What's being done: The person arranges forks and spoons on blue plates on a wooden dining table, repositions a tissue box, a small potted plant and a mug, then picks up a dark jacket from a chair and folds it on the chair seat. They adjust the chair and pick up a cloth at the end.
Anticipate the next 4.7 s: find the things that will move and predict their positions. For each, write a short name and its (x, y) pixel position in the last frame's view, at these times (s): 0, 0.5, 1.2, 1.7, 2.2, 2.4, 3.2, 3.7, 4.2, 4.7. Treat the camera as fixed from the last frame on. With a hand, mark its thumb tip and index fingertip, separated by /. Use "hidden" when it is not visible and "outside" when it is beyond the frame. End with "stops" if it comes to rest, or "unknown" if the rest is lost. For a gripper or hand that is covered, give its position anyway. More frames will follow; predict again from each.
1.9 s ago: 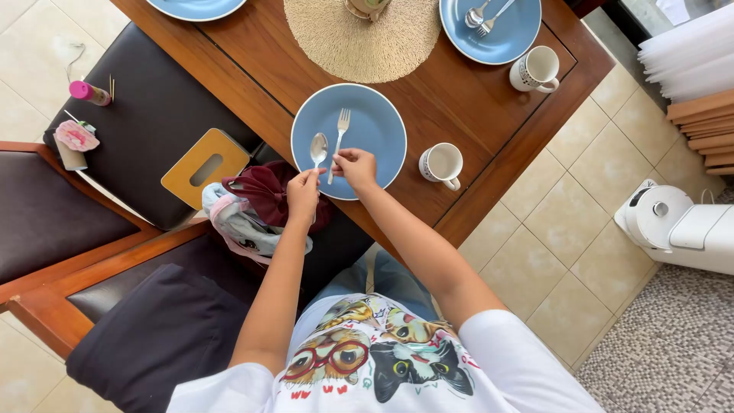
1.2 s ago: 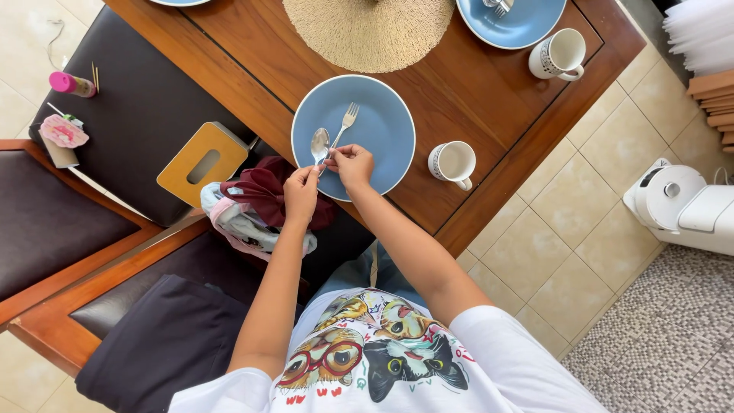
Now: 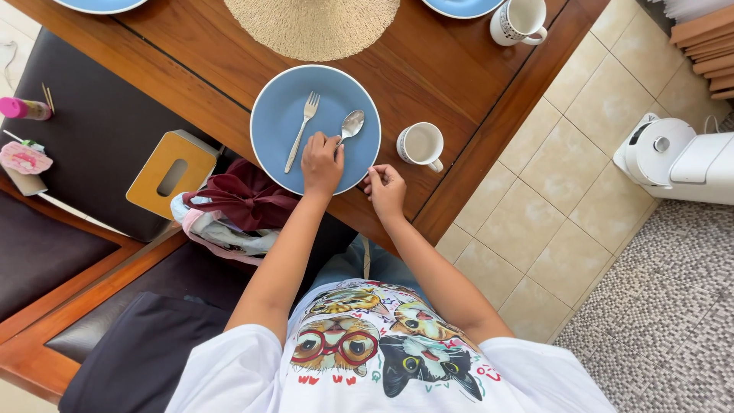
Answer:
silver spoon: (343, 137) (379, 150) stops
blue plate: (315, 130) (315, 129) (356, 130) (361, 131) (363, 130) (363, 131) (356, 139) stops
white patterned mug: (420, 145) (421, 142) (446, 150) (455, 141) (458, 138) (459, 138) (456, 141) stops
maroon tied bag: (247, 196) (247, 196) (247, 196) (247, 196) (247, 196) (247, 196) (247, 196) (247, 196) (247, 201) (245, 228)
left hand: (341, 147)/(339, 139) (276, 152)/(249, 138) (317, 152)/(295, 132) (321, 153)/(300, 132) (322, 152)/(301, 131) (322, 151)/(300, 130) (306, 239)/(296, 230) (265, 237)/(240, 229) (254, 237)/(228, 238) (247, 243)/(223, 250)
right hand: (371, 168)/(368, 172) (399, 153)/(458, 126) (432, 160)/(476, 137) (439, 148)/(486, 130) (439, 146)/(486, 128) (439, 146)/(486, 127) (430, 177)/(474, 161) (268, 242)/(260, 211) (266, 230)/(262, 207) (249, 240)/(247, 233)

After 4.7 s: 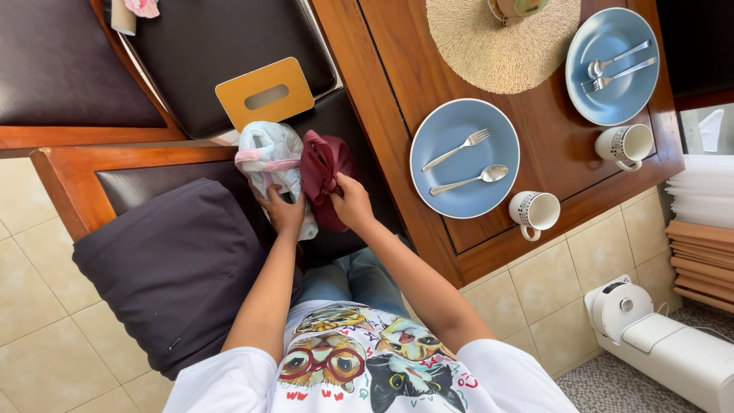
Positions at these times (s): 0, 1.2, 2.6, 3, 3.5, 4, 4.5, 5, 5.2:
maroon tied bag: (327, 178) (326, 168) (114, 153) (47, 44) (86, 46) (109, 21) (140, 44) stops
pale blue cloth with pink trim: (273, 169) (307, 228) stops
left hand: (304, 192)/(278, 186) (319, 260)/(307, 243) (191, 180)/(108, 115) (141, 85)/(68, 30) outside (96, 41)/(128, 42) (153, 57)/(166, 56) (235, 78)/(236, 63) (232, 63)/(235, 59)
right hand: (331, 191)/(334, 183) (338, 183)/(331, 174) (86, 174)/(27, 164) (24, 52)/outside (83, 44)/(70, 26) (117, 52)/(117, 41) (234, 78)/(258, 100) (233, 80)/(256, 100) (214, 59)/(239, 81)

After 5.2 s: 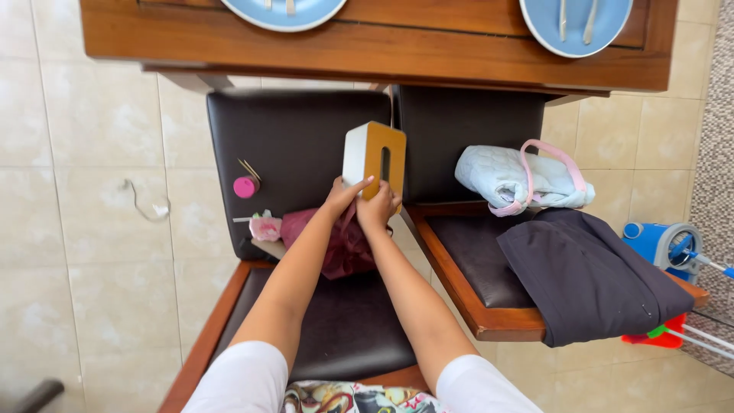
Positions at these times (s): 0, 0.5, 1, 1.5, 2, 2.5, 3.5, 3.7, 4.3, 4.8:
white tissue box with wooden lid: (378, 161) (303, 186) (251, 155) (308, 29) outside outside outside outside outside outside
left hand: (369, 182)/(344, 181) (266, 210)/(259, 197) (182, 180)/(202, 172) (231, 30)/(251, 47) outside outside outside outside outside (272, 174)/(280, 172)
right hand: (355, 196)/(378, 184) (302, 201)/(335, 199) (224, 213)/(239, 192) (274, 85)/(300, 93) outside outside outside outside outside (279, 186)/(289, 183)

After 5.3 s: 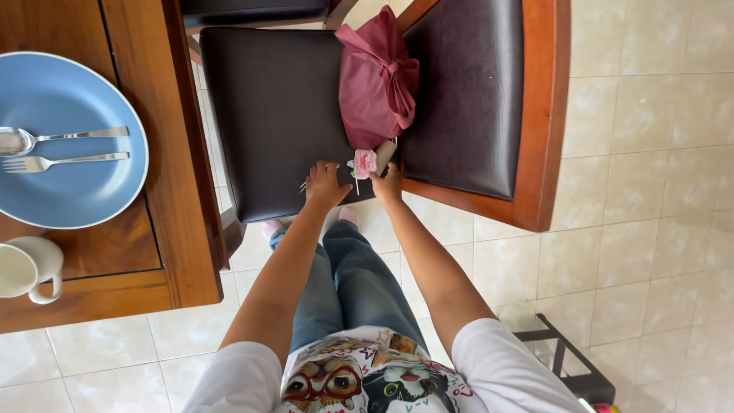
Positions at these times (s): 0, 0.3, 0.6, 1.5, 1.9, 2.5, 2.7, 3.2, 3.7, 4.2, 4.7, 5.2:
cardboard tube: (384, 155) (390, 149) (391, 148) (371, 160) (271, 147) (23, 115) outside outside outside outside outside outside
pink patterned card: (365, 164) (370, 160) (371, 158) (364, 178) (277, 173) (23, 111) (28, 66) outside outside outside outside outside
toothpick jar with pink lid: (332, 183) (334, 181) (336, 174) (322, 164) stops
left hand: (349, 187)/(337, 165) (344, 196)/(330, 160) (339, 183)/(334, 158) (350, 158)/(348, 157) (255, 154)/(268, 147) outside/(31, 77) outside outside outside outside outside outside
right hand: (369, 172)/(388, 161) (361, 162)/(401, 142) (364, 161)/(405, 148) (364, 171)/(367, 161) (280, 163)/(285, 154) (67, 94)/(66, 78) (77, 51)/(79, 38) outside outside outside outside outside

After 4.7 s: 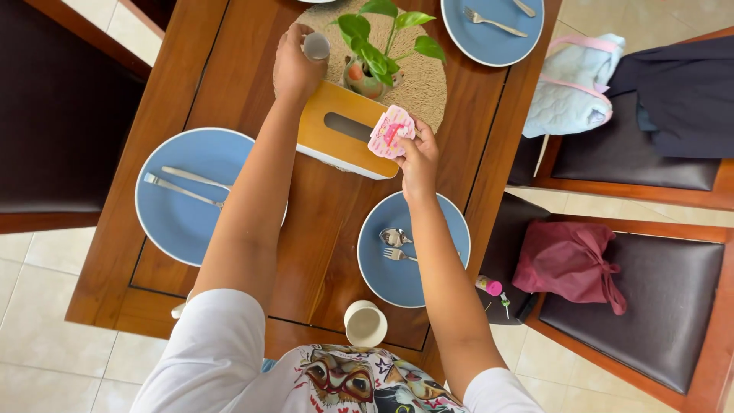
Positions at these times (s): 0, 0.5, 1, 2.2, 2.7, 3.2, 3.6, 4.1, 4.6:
white tissue box with wooden lid: (347, 130) (347, 130) (345, 130) (333, 122) stops
cardboard tube: (315, 48) (326, 52) (331, 55) hidden hidden hidden hidden hidden hidden
pink patterned card: (391, 132) (437, 130) (410, 114) (404, 115) stops
small black rectangular device: hidden hidden hidden (529, 305) (529, 305) (529, 305) (534, 299) (521, 307) (491, 303)
small white and green decorative pick: (505, 303) (505, 303) (505, 303) (505, 303) (505, 303) (523, 299) (532, 307) (520, 312) (491, 309)
left hand: (324, 57)/(310, 34) (334, 72)/(314, 34) (362, 130)/(344, 104) (520, 306)/(528, 302) (487, 306)/(486, 281) (496, 291)/(493, 273) (490, 298)/(480, 292) (485, 307)/(483, 291) (474, 295)/(474, 285)
right hand: (400, 136)/(407, 115) (447, 135)/(454, 114) (418, 109)/(418, 94) (504, 294)/(508, 286) (497, 306)/(502, 301) (517, 303)/(525, 298) (522, 305)/(535, 308) (518, 310)/(533, 312) (487, 306)/(492, 308)

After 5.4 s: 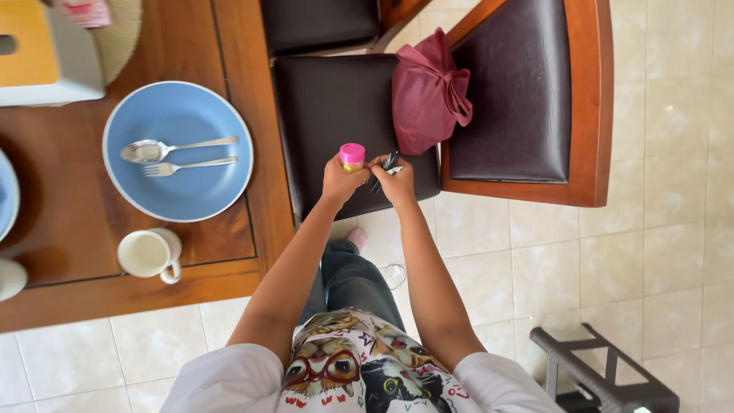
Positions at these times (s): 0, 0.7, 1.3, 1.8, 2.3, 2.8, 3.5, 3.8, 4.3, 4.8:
toothpick jar with pink lid: (352, 157) (197, 145) (107, 101) (91, 84) (95, 105) (97, 99) (96, 98) (99, 97) (77, 66) (75, 21)
small black rectangular device: (388, 168) (261, 142) (174, 83) (122, 14) (56, 1) outside outside outside stops
small white and green decorative pick: (393, 171) (254, 137) (162, 74) (122, 14) (64, 0) outside outside outside outside outside
loose wooden toothpicks: hidden hidden (162, 86) (137, 44) (125, 39) (114, 35) hidden hidden hidden hidden
left hand: (367, 168)/(361, 163) (236, 154)/(226, 144) (153, 100)/(140, 94) (137, 77)/(117, 74) (137, 97)/(125, 98) (140, 92)/(127, 92) (139, 92)/(125, 92) (140, 90)/(128, 91) (119, 52)/(108, 63) (113, 14)/(96, 25)
right hand: (374, 164)/(373, 163) (246, 141)/(245, 140) (166, 90)/(167, 91) (126, 37)/(131, 37) (89, 29)/(88, 12) (90, 1)/outside outside outside outside outside/(61, 6)

